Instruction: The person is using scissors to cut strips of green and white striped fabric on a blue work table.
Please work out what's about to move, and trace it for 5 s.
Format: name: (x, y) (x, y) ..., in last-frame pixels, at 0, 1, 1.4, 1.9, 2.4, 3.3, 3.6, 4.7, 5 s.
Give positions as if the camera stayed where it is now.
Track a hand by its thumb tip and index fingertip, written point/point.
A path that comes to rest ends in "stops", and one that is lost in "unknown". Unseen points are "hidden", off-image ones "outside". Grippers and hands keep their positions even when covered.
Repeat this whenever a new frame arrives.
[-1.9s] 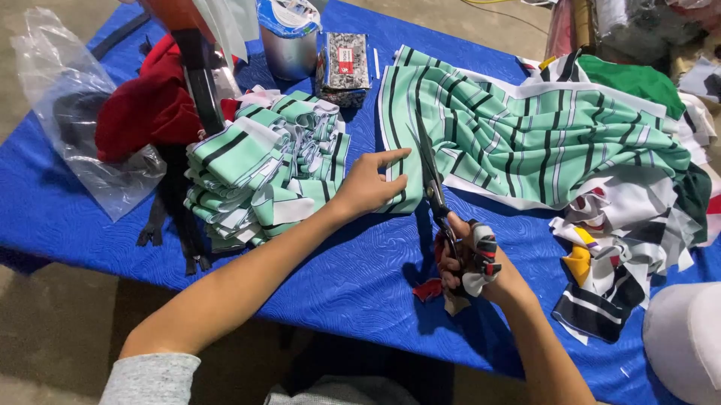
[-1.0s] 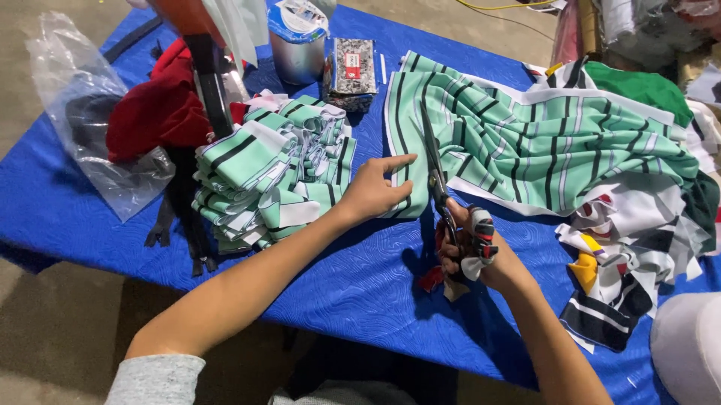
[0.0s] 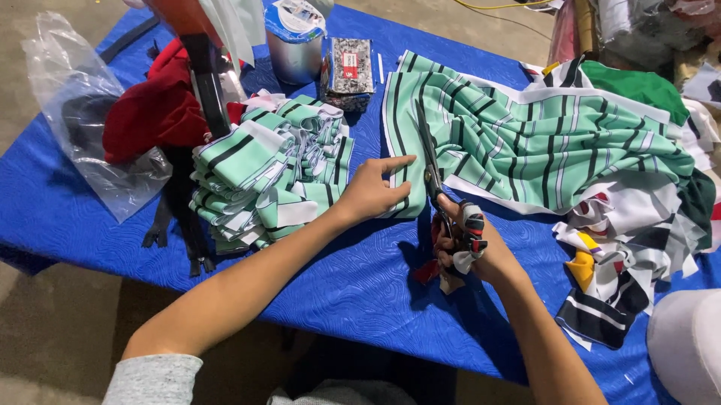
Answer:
large black scissors with cloth-wrapped handles: (440, 205) (441, 193) (442, 198) (449, 213) (457, 219) (451, 216) (449, 215) (445, 216) (444, 211)
left hand: (404, 188)/(414, 160) (405, 191)/(417, 162) (405, 151)/(394, 133) (418, 185)/(416, 182) (408, 161)/(388, 149) (406, 162)/(405, 133) (409, 166)/(406, 132) stops
right hand: (434, 200)/(428, 230) (432, 187)/(424, 212) (439, 198)/(429, 222) (461, 218)/(447, 239) (455, 223)/(451, 257) (450, 216)/(449, 263) (447, 216)/(452, 267) (436, 217)/(454, 266) (433, 213)/(450, 261)

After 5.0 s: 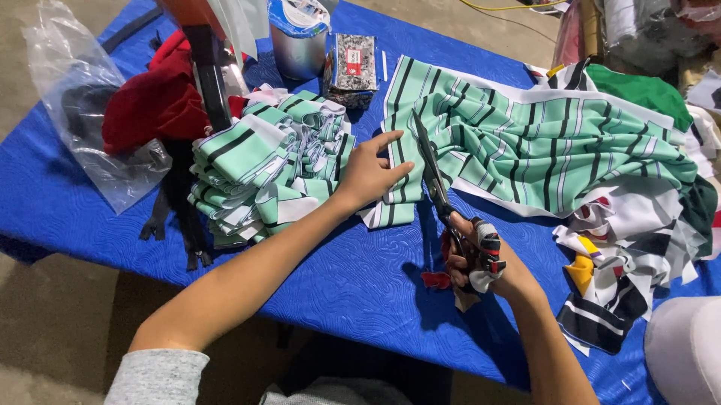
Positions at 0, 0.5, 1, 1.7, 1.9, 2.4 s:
right hand: (433, 213)/(449, 261) (431, 214)/(448, 261) (431, 214)/(450, 259) (432, 212)/(445, 251) stops

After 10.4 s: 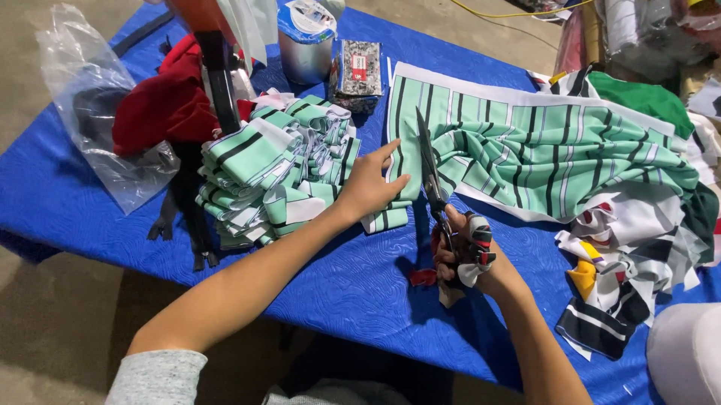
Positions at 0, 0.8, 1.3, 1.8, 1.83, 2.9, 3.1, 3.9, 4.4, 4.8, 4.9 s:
large black scissors with cloth-wrapped handles: (439, 211) (445, 215) (451, 216) (457, 217) (457, 217) (428, 207) (433, 210) stops
left hand: (408, 178)/(402, 141) (419, 164)/(395, 126) (499, 107)/(465, 107) (498, 101)/(463, 105) (490, 98)/(454, 102) (402, 140)/(399, 126) (401, 144)/(407, 135) (404, 148)/(406, 131) stops
right hand: (434, 209)/(432, 247) (444, 214)/(440, 251) (440, 219)/(445, 259) (445, 223)/(454, 272) (445, 224)/(454, 272) (418, 202)/(411, 247) (414, 210)/(416, 256) (420, 212)/(425, 253) (425, 210)/(432, 254) (420, 214)/(425, 252) (425, 212)/(430, 253)

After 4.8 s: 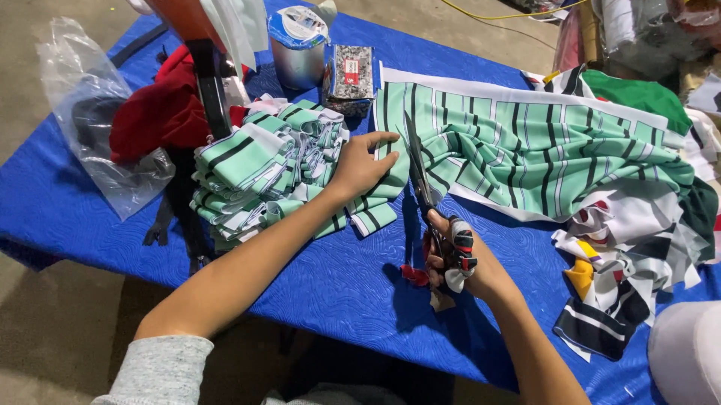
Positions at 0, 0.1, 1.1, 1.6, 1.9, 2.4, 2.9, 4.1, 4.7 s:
left hand: (397, 154)/(400, 135) (397, 152)/(399, 134) (395, 154)/(396, 135) (396, 158)/(396, 135) (397, 157)/(396, 135) (393, 151)/(394, 133) (392, 142)/(385, 129) (395, 154)/(395, 134) (395, 157)/(395, 137)

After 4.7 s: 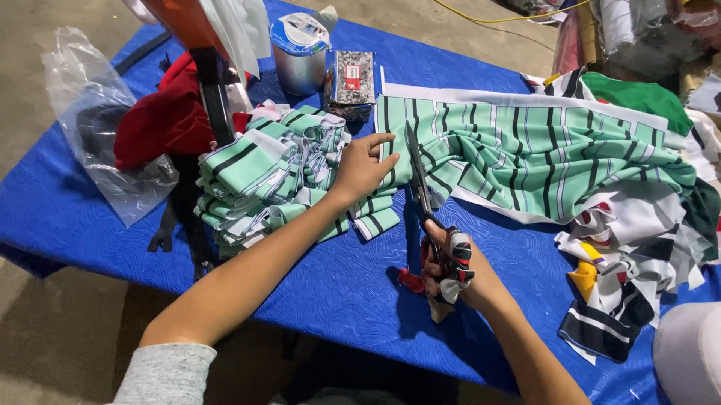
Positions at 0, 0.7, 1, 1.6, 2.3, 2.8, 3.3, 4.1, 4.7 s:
large black scissors with cloth-wrapped handles: (426, 216) (428, 210) (427, 210) (425, 207) (423, 203) (423, 201) (424, 200) (422, 196) (426, 190)
right hand: (421, 224)/(423, 268) (423, 217)/(424, 259) (418, 216)/(420, 258) (414, 214)/(416, 255) (408, 209)/(410, 248) (407, 205)/(410, 243) (406, 204)/(410, 241) (406, 204)/(410, 238) (408, 195)/(412, 228)

